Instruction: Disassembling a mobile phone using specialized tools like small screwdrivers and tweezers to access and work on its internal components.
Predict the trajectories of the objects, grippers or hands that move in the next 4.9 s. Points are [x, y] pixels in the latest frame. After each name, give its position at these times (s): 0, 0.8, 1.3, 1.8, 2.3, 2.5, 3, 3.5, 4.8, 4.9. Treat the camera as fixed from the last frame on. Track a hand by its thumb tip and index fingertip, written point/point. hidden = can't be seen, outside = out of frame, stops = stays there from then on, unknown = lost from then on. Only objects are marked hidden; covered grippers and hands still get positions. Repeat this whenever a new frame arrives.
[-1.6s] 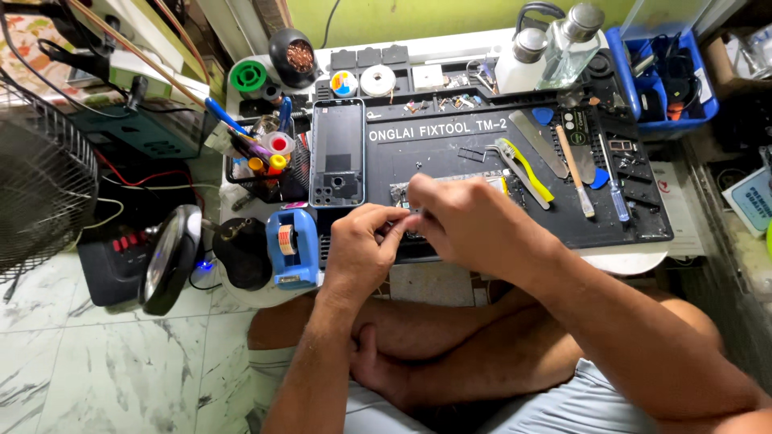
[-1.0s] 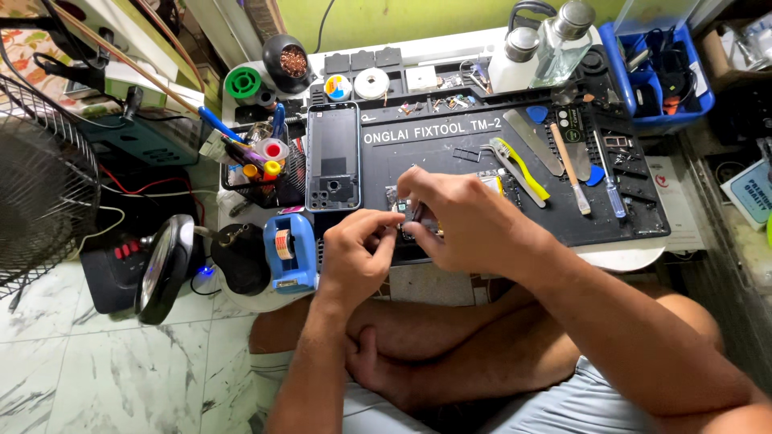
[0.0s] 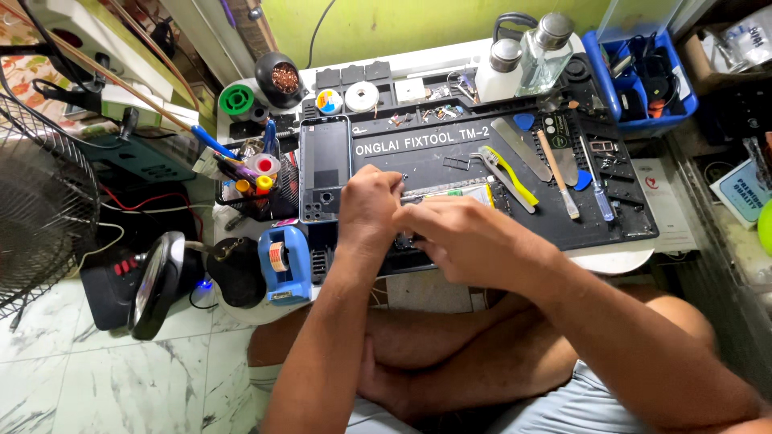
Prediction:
black precision screwdriver: hidden [421, 215] [418, 213] [426, 207] [420, 213] [414, 227] [416, 219] [428, 214] [452, 160] [434, 167]
left hand: [399, 184]/[400, 180] [379, 185]/[382, 169] [394, 224]/[403, 218] [405, 243]/[411, 231] [404, 243]/[412, 233] [405, 243]/[411, 232] [406, 242]/[412, 232] [411, 255]/[410, 234] [367, 200]/[373, 179] [367, 215]/[368, 193]
right hand: [414, 243]/[404, 229] [418, 237]/[414, 209] [416, 237]/[407, 211] [421, 228]/[413, 203] [416, 232]/[405, 209] [417, 238]/[402, 223] [412, 236]/[406, 219] [414, 229]/[412, 203] [427, 173]/[439, 148] [410, 180]/[419, 153]

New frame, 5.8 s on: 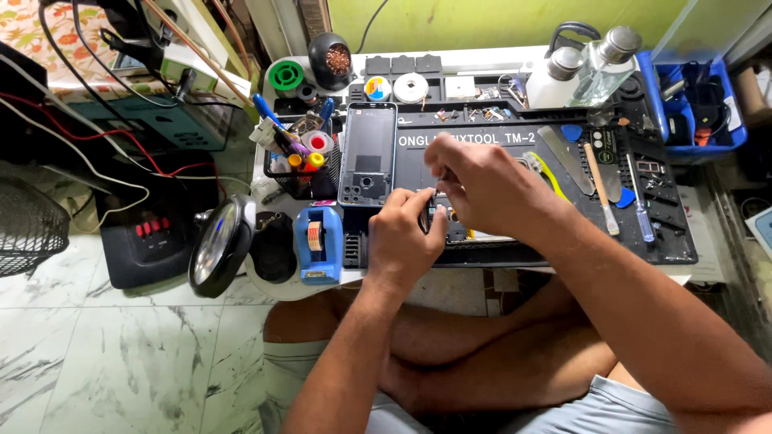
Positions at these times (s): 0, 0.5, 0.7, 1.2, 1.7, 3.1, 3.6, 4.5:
black precision screwdriver: [442, 177] [448, 163] [451, 171] [490, 156] [518, 151] [437, 183] [444, 179] [482, 176]
left hand: [442, 212]/[433, 191] [442, 210]/[432, 191] [443, 210]/[433, 191] [444, 190]/[444, 188] [435, 173]/[441, 164] [426, 208]/[427, 199] [424, 208]/[428, 199] [436, 179]/[442, 175]
right hand: [436, 185]/[435, 172] [436, 183]/[437, 153] [443, 188]/[436, 155] [467, 157]/[484, 133] [495, 153]/[514, 136] [436, 194]/[421, 164] [435, 192]/[426, 163] [463, 194]/[472, 166]

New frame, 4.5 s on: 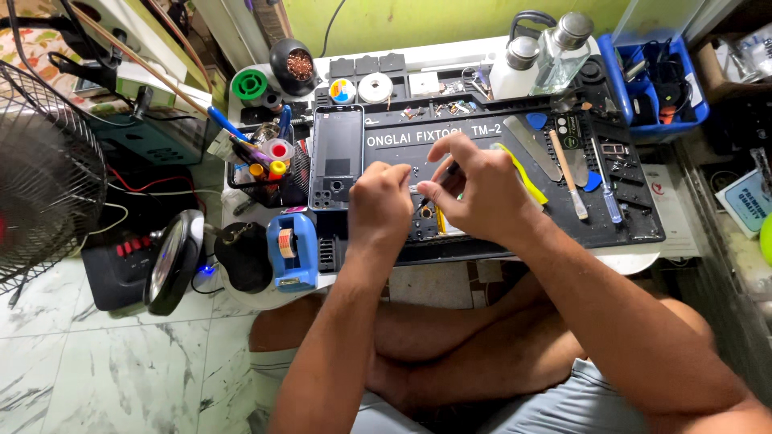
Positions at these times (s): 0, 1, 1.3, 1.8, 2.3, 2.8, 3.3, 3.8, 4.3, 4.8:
black precision screwdriver: [444, 171] [418, 178] [411, 180] [416, 171] [444, 175] [438, 180] [432, 185] stops
left hand: [404, 176]/[410, 172] [396, 204]/[403, 193] [401, 203]/[406, 194] [400, 205]/[405, 198] [407, 181]/[412, 179] [409, 178]/[415, 172] [398, 190]/[402, 176] [381, 213]/[383, 205] [379, 214]/[380, 219] [401, 171]/[398, 175]
right hand: [428, 190]/[432, 162] [404, 193]/[401, 175] [408, 197]/[400, 169] [409, 191]/[404, 161] [425, 191]/[435, 165] [409, 209]/[409, 197] [411, 200]/[429, 190] [407, 208]/[413, 178] [417, 196]/[423, 178] [420, 204]/[418, 180]

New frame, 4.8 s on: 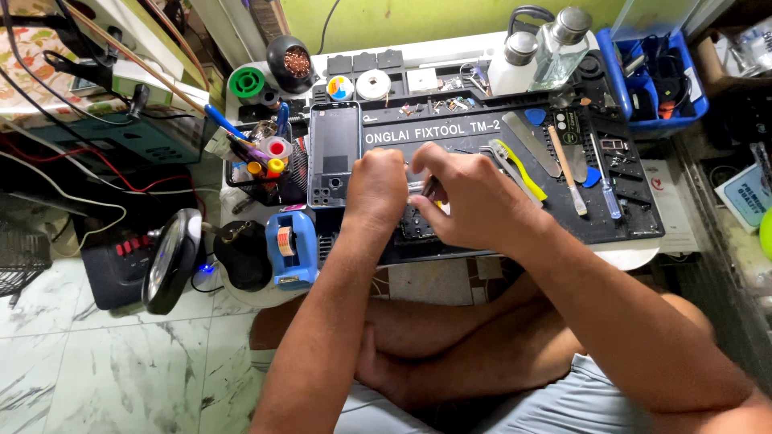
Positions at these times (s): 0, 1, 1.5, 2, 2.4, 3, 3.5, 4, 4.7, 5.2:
black precision screwdriver: [429, 188] [469, 151] [451, 167] [411, 186] [412, 195] [409, 184] [417, 173] [425, 163] [425, 177] [412, 201]
left hand: [400, 169]/[398, 173] [410, 177]/[410, 178] [401, 164]/[404, 160] [390, 199]/[392, 194] [397, 207]/[405, 201] [395, 210]/[400, 206] [394, 211]/[401, 204] [392, 215]/[399, 200] [389, 222]/[401, 206] [390, 223]/[402, 207]
right hand: [419, 202]/[417, 178] [442, 159]/[463, 138] [429, 181]/[439, 156] [403, 202]/[397, 178] [398, 201]/[397, 185] [394, 197]/[397, 180] [395, 200]/[393, 174] [411, 181]/[414, 150] [410, 191]/[411, 164] [405, 210]/[398, 187]

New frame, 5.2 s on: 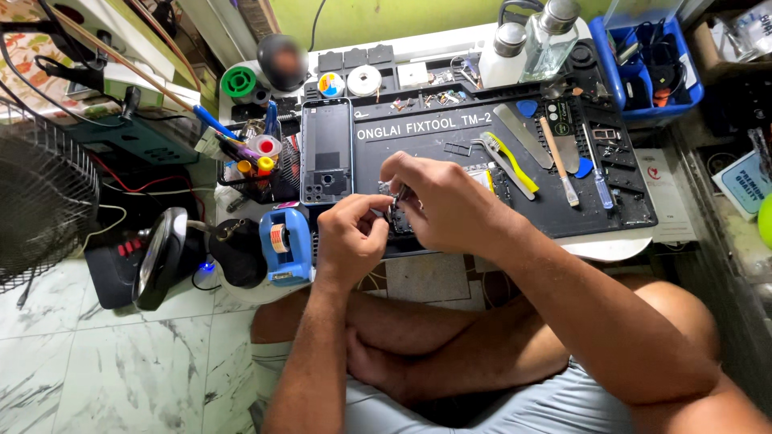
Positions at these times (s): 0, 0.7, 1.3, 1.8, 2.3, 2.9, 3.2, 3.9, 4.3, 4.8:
black precision screwdriver: [399, 195] [447, 141] [474, 131] [422, 181] [421, 179] [431, 174] [440, 160] [461, 125] [504, 128] [486, 134]
opened phone with exposed battery: [408, 213] [408, 213] [408, 213] [408, 213] [408, 213] [408, 213] [443, 201] [444, 201] [454, 199] [452, 201]
black plastic motherboard cover: [401, 216] [401, 216] [401, 216] [401, 216] [407, 207] [409, 205] [426, 148] [413, 123] stops
left hand: [379, 218]/[392, 202] [391, 194]/[395, 191] [394, 159]/[395, 146] [415, 239]/[390, 170] [412, 244]/[404, 180] [413, 243]/[402, 169] [415, 242]/[400, 167] [421, 237]/[397, 192] [414, 220]/[403, 193] [401, 209]/[400, 189]
right hand: [393, 205]/[384, 182] [421, 148]/[439, 116] [466, 148]/[451, 104] [427, 213]/[421, 192] [435, 208]/[416, 179] [420, 186]/[419, 188] [448, 134]/[447, 145] [451, 133]/[442, 127] [497, 155]/[499, 143] [482, 144]/[479, 129]

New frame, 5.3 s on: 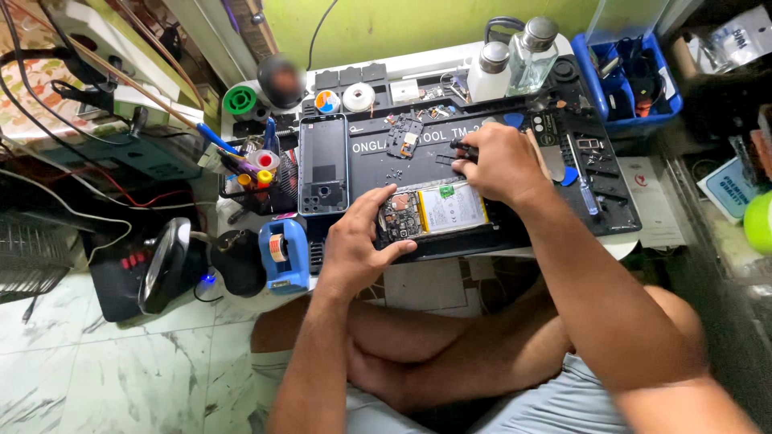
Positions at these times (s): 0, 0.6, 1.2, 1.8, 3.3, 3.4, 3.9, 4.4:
black precision screwdriver: [466, 148] [444, 144] [482, 150] [497, 156] hidden hidden [478, 145] hidden
opened phone with exposed battery: [438, 209] [436, 210] [441, 209] [434, 206] [431, 203] [445, 180] [420, 198] [420, 212]
pair of thin black side buttons: [446, 159] [435, 155] [389, 160] [389, 160] [389, 160] [389, 160] hidden hidden
left hand: [415, 243]/[393, 182] [415, 245]/[394, 191] [417, 245]/[399, 191] [405, 240]/[388, 186] [408, 246]/[386, 172] [414, 245]/[385, 172] [412, 191]/[408, 184] [398, 193]/[401, 195]
right hand: [462, 163]/[460, 153] [442, 156]/[438, 152] [482, 161]/[481, 154] [499, 168]/[499, 157] [458, 236]/[444, 179] [457, 218]/[458, 159] [421, 186]/[426, 172] [423, 184]/[426, 175]

